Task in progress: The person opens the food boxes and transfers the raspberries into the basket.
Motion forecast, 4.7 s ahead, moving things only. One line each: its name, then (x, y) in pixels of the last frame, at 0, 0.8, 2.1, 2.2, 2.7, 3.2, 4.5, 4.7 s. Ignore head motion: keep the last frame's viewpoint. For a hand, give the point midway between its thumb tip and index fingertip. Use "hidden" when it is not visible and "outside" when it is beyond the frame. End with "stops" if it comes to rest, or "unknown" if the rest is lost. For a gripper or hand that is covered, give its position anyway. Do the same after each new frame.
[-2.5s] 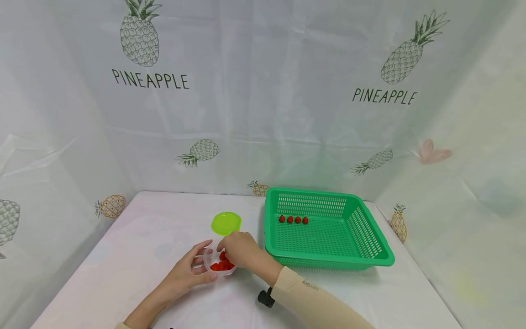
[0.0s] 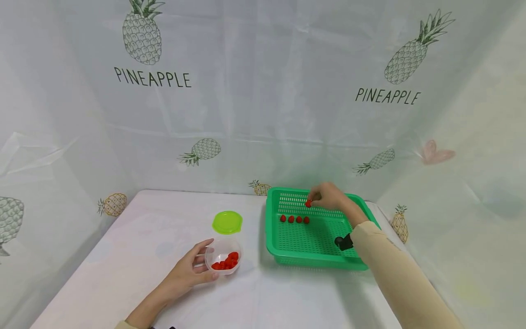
red raspberry: (308, 204) (313, 217) stops
right hand: (312, 204) (316, 217) (318, 214) (316, 210) (297, 203) (261, 223) (226, 260) (226, 262)

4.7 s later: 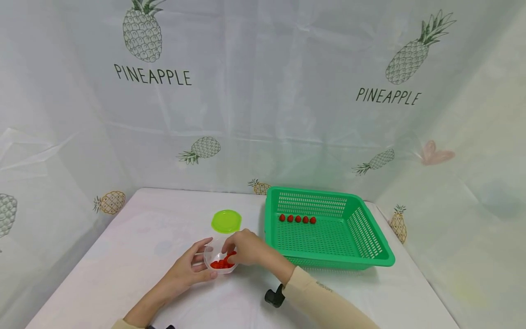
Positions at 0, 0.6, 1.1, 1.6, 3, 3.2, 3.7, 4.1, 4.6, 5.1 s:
small red raspberry: hidden hidden (226, 257) (229, 244) (312, 192) (317, 194) (322, 206) (320, 214) (321, 220) (320, 221)
right hand: (225, 260) (225, 263) (224, 262) (226, 249) (312, 196) (318, 196) (324, 209) (322, 216) (323, 222) (322, 224)

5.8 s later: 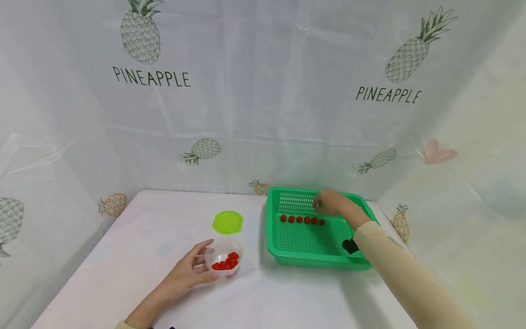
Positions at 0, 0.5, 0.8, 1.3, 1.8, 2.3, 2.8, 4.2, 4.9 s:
red raspberry: hidden hidden hidden hidden hidden hidden (223, 261) (222, 252) (227, 238)
right hand: (316, 212) (270, 225) (239, 244) (221, 259) (220, 267) (223, 267) (222, 264) (219, 256) (224, 242)

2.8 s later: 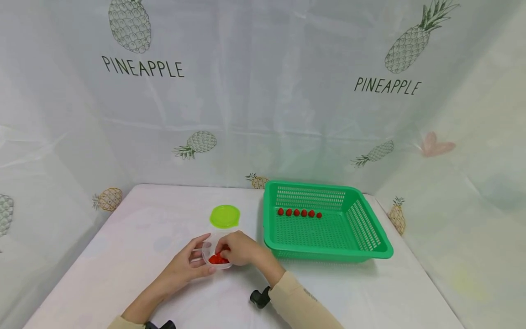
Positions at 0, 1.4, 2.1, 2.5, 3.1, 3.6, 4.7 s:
red raspberry: (219, 256) (218, 247) (223, 233) (233, 229) (266, 219) (305, 196) (329, 198)
right hand: (219, 259) (215, 251) (221, 237) (230, 233) (265, 224) (304, 201) (331, 201)

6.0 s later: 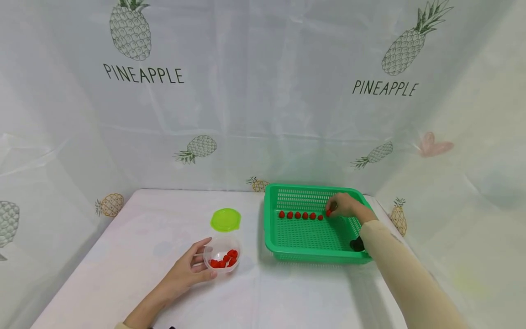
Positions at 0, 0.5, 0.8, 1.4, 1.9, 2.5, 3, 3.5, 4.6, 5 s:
right hand: (332, 217) (331, 219) (331, 219) (321, 204) (294, 205) (259, 222) (232, 244) (226, 250) (215, 267) (214, 268)

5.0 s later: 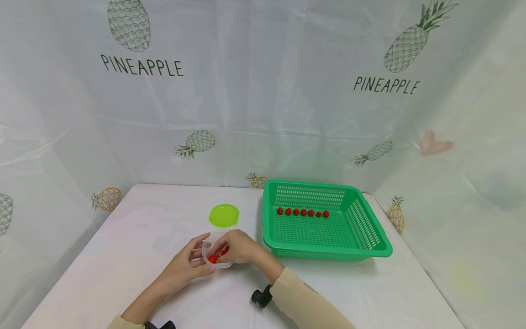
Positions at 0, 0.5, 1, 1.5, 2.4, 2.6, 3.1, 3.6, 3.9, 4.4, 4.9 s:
red raspberry: hidden (213, 257) (214, 251) (220, 239) (265, 198) (280, 200) (283, 213) (284, 221) (282, 223) (281, 226) (282, 227)
right hand: (212, 264) (212, 263) (213, 258) (218, 245) (263, 204) (279, 203) (285, 218) (285, 226) (284, 228) stops

